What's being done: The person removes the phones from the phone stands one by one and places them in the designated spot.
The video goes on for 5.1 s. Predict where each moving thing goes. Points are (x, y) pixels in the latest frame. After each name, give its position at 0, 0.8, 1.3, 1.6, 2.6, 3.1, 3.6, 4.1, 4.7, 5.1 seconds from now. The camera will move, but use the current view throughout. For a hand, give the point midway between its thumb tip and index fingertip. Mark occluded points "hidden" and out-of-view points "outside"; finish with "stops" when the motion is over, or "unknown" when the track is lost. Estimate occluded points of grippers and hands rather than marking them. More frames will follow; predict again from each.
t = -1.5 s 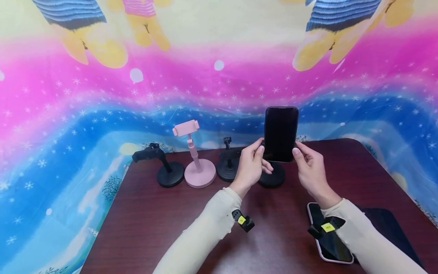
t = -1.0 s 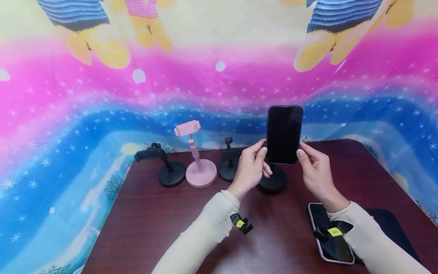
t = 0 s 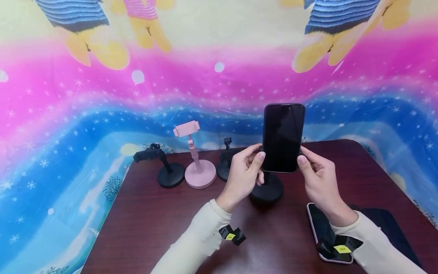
black smartphone: (283, 138) (268, 144) (259, 147) (253, 150) (236, 153) (235, 153) (239, 155) (238, 158) (234, 159) (236, 166)
black phone stand with round base: (268, 177) (257, 183) (250, 187) (246, 190) (236, 193) (235, 193) (236, 195) (235, 196) (233, 198) (234, 202)
left hand: (267, 148) (256, 154) (247, 158) (241, 162) (227, 164) (225, 165) (227, 167) (226, 169) (223, 171) (224, 178)
right hand: (301, 149) (286, 155) (277, 158) (271, 161) (255, 162) (251, 142) (245, 136) (246, 144) (250, 172) (251, 178)

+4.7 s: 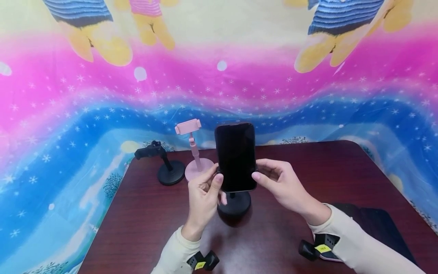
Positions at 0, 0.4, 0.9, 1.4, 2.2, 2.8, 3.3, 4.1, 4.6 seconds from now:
black smartphone: (236, 158) (238, 165) (239, 172) (236, 178) stops
black phone stand with round base: (235, 196) (235, 200) (235, 204) (236, 208) stops
left hand: (225, 169) (226, 175) (227, 182) (225, 187) (224, 189) (223, 189) (222, 189) (223, 188) (224, 185)
right hand: (251, 170) (252, 176) (252, 181) (250, 187) (255, 179) (248, 163) (236, 159) (233, 163) (233, 159)

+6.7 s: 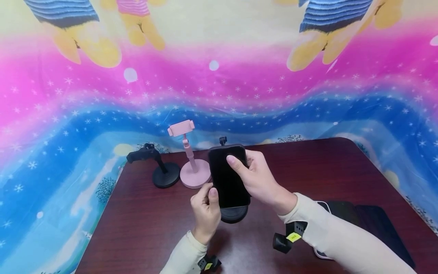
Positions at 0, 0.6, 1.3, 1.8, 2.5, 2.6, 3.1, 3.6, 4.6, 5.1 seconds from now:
black smartphone: (229, 176) (229, 176) (228, 174) (227, 172) (226, 169) (226, 168) (226, 166) (227, 163) (240, 146) (249, 145)
right hand: (226, 157) (226, 156) (224, 153) (224, 150) (223, 146) (223, 146) (222, 143) (223, 140) (244, 123) (254, 119)

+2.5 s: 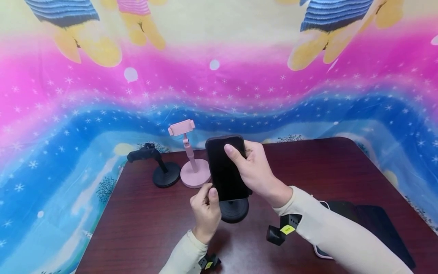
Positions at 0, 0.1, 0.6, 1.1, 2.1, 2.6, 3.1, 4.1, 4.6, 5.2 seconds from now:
black smartphone: (227, 168) (227, 168) (227, 166) (228, 163) (240, 146) (250, 144) (260, 147) (273, 156) (277, 161) (279, 168)
right hand: (224, 146) (224, 145) (223, 143) (224, 139) (245, 122) (254, 119) (263, 121) (275, 131) (280, 137) (281, 146)

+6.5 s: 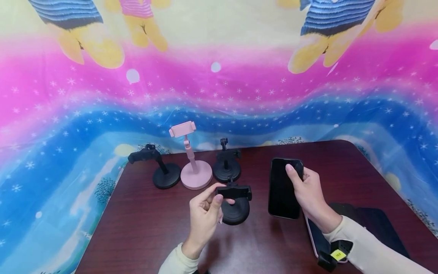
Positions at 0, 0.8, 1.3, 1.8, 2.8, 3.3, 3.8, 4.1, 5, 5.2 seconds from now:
black smartphone: (285, 189) (289, 191) (291, 194) (295, 197) (300, 201) stops
black phone stand with round base: (235, 202) (237, 200) (240, 196) (249, 190) (258, 175) (260, 168) (264, 162) (264, 159) stops
left hand: (227, 191) (230, 184) (234, 180) (242, 172) (256, 154) (262, 146) (267, 140) (268, 138) (266, 135) (265, 136)
right hand: (286, 169) (290, 172) (292, 177) (296, 180) (301, 182) stops

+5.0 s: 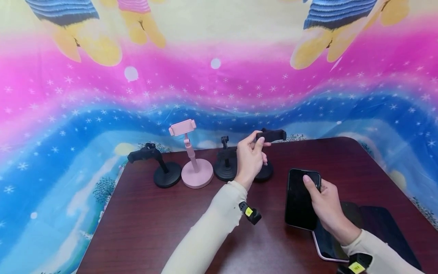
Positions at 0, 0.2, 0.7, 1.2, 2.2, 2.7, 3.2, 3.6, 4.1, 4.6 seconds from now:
black smartphone: (302, 200) (302, 200) (303, 203) (301, 209) (299, 219) (299, 222) (299, 223) (300, 225) stops
right hand: (304, 181) (304, 181) (302, 185) (299, 190) (297, 198) (295, 202) (294, 203) (295, 205) (297, 211) (303, 208)

